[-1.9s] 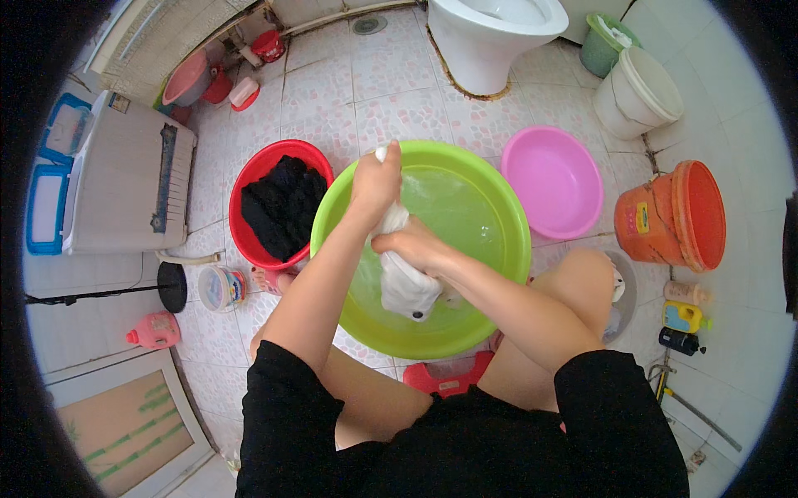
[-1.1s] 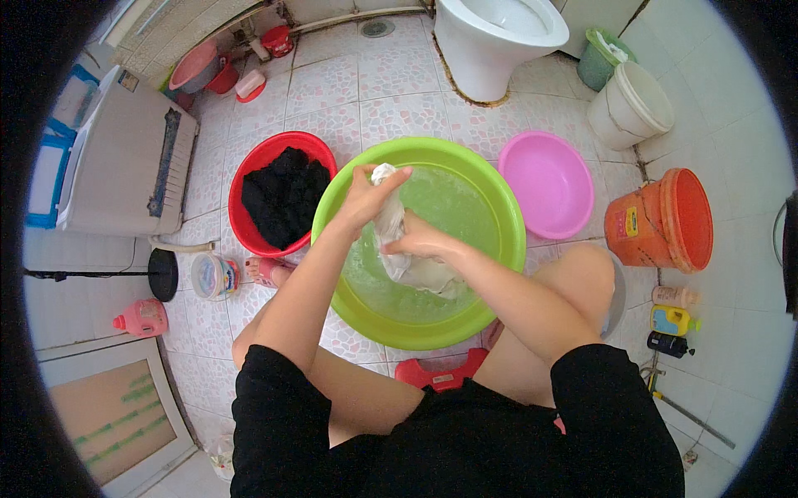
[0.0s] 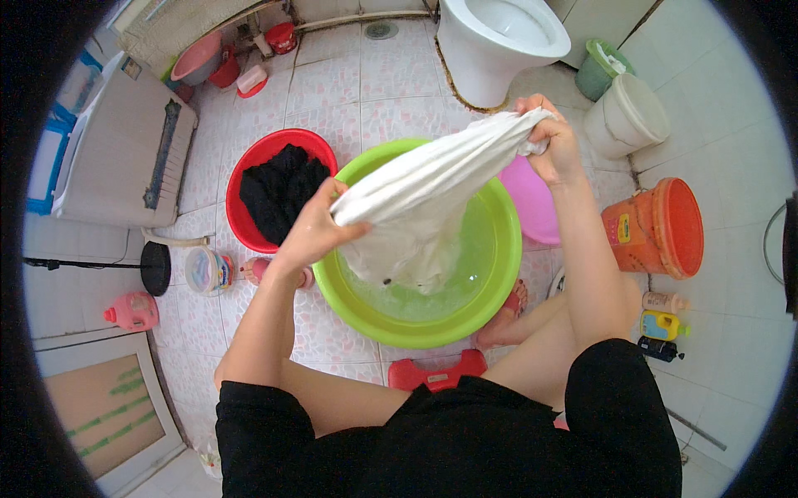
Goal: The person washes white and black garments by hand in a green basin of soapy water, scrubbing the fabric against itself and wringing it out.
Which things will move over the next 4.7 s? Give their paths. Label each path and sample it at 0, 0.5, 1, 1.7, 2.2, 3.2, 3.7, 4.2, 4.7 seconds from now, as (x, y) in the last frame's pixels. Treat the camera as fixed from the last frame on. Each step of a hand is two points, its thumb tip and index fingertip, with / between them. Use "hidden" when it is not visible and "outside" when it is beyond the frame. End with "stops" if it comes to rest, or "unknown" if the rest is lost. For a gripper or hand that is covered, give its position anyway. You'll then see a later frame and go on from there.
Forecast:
white garment with black patch: (421, 197) (403, 135) (414, 251) (419, 268) (416, 270) (427, 261) (415, 273) (420, 278) (408, 255)
left hand: (366, 223)/(356, 197) (302, 150)/(302, 128) (386, 318)/(414, 293) (400, 266)/(373, 237) (389, 248)/(387, 252) (394, 235)/(395, 236) (409, 259)/(383, 232) (402, 243)/(378, 235) (367, 231)/(389, 223)
right hand: (534, 138)/(533, 118) (556, 127)/(566, 105) (513, 273)/(502, 262) (430, 252)/(416, 206) (420, 250)/(421, 230) (426, 216)/(434, 211) (420, 267)/(431, 231) (427, 246)/(432, 225) (368, 286)/(375, 277)

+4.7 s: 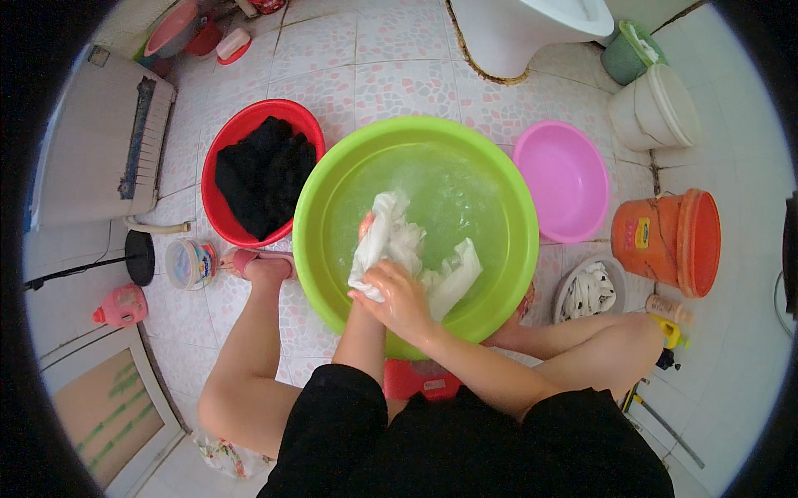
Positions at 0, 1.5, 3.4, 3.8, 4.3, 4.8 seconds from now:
white garment with black patch: (405, 253) (419, 241) (422, 234) (420, 219) (431, 226) (425, 218)
left hand: (359, 220)/(384, 210) (415, 267)/(393, 237) (376, 222)/(364, 178) (348, 244)/(328, 209) (365, 242)/(352, 241) (386, 275)/(371, 259)
right hand: (359, 294)/(367, 282) (428, 264)/(436, 224) (394, 303)/(408, 306) (440, 252)/(451, 254) (499, 209)/(498, 205) (466, 261)/(463, 248)

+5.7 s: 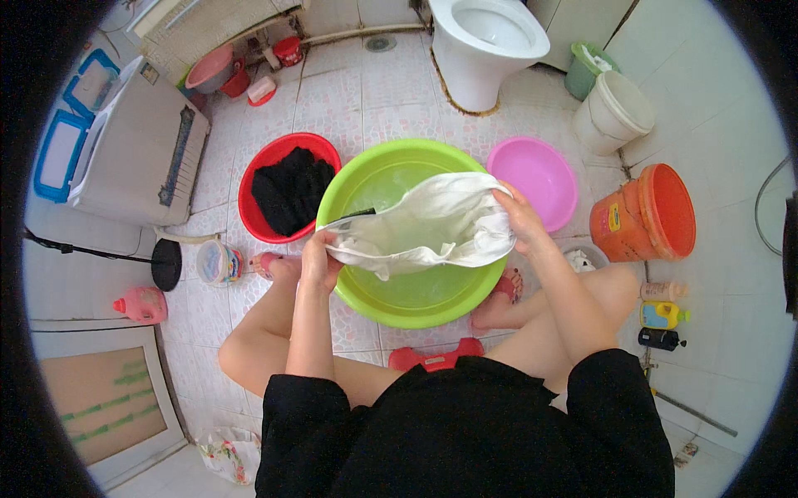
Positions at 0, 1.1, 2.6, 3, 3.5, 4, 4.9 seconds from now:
white garment with black patch: (426, 227) (424, 253) (422, 203) (422, 147) (409, 239) (416, 252) (415, 257)
left hand: (330, 235)/(338, 229) (397, 256)/(381, 250) (338, 193)/(360, 192) (264, 136)/(306, 123) (325, 221)/(338, 218) (397, 269)/(388, 255) (376, 222)/(406, 228)
right hand: (492, 192)/(484, 184) (442, 247)/(454, 221) (479, 162)/(461, 171) (539, 87)/(499, 85) (480, 220)/(468, 214) (456, 252)/(453, 232) (398, 258)/(402, 229)

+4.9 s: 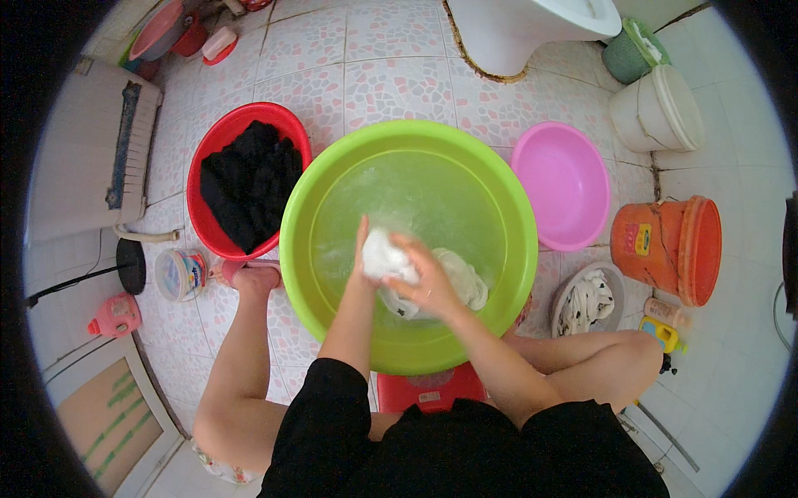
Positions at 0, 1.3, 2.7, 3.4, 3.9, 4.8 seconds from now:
white garment with black patch: (414, 271) (418, 251) (421, 268) (430, 273) (413, 246) (425, 252)
left hand: (366, 217)/(404, 225) (402, 251)/(375, 222) (402, 232)/(419, 232) (384, 245)/(397, 245) (400, 259)/(375, 228) (383, 231)/(373, 226)
right hand: (394, 279)/(400, 241) (431, 256)/(429, 219) (424, 234)/(433, 231) (455, 217)/(465, 219) (422, 257)/(427, 219) (427, 236)/(430, 215)

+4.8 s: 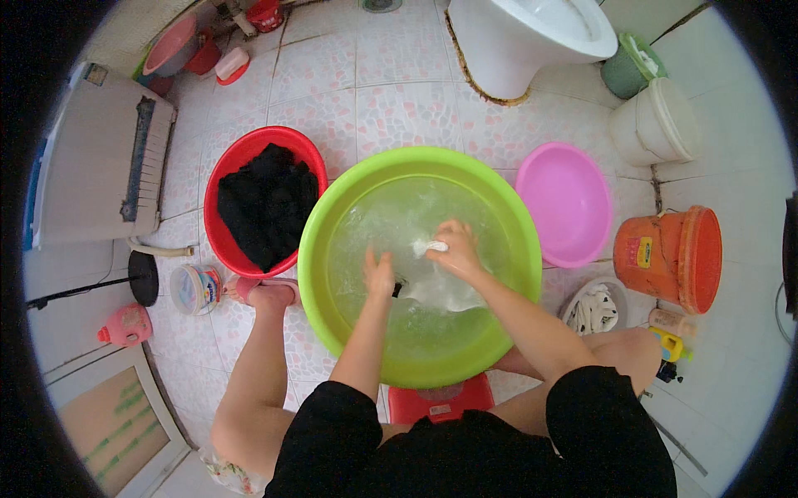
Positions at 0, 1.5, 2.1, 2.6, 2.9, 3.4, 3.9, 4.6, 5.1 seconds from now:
white garment with black patch: (430, 271) (420, 234) (423, 240) (415, 256) (409, 269) (425, 269) (428, 266) (424, 265) (445, 279)
left hand: (390, 253)/(379, 247) (392, 233)/(418, 213) (415, 272)/(426, 233) (399, 277)/(373, 231) (370, 254)/(362, 234) (416, 289)/(425, 258) (423, 292)/(419, 260) (463, 319)/(472, 302) (412, 248)/(399, 235)
right hand: (432, 256)/(435, 236) (457, 196)/(438, 206) (423, 230)/(417, 230) (474, 255)/(480, 260) (475, 282)/(493, 285) (442, 278)/(446, 234) (478, 274)/(460, 245) (495, 298)/(497, 286) (495, 285)/(484, 273)

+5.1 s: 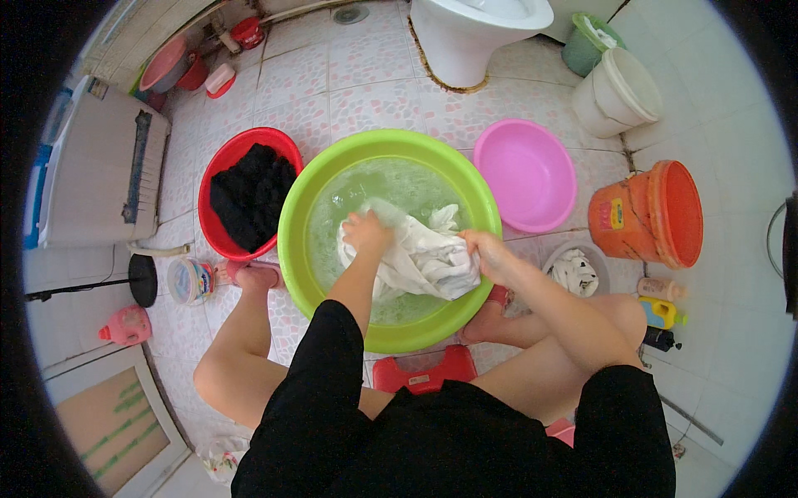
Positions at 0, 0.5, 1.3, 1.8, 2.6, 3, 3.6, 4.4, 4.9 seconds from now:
white garment with black patch: (414, 253) (381, 241) (397, 268) (391, 223) (314, 248) (381, 233) (398, 254) (381, 208) (358, 206)
left hand: (384, 229)/(372, 219) (327, 261)/(322, 242) (374, 284)/(373, 271) (331, 245)/(323, 215) (144, 252)/(122, 172) (316, 256)/(301, 229) (398, 268)/(392, 256) (323, 226)/(316, 202) (375, 218)/(310, 135)
right hand: (457, 249)/(447, 241) (440, 205)/(446, 195) (432, 242)/(439, 243) (454, 176)/(451, 186) (634, 23)/(547, 17) (466, 179)/(456, 185) (416, 260)/(410, 233) (446, 174)/(445, 163) (364, 122)/(351, 114)

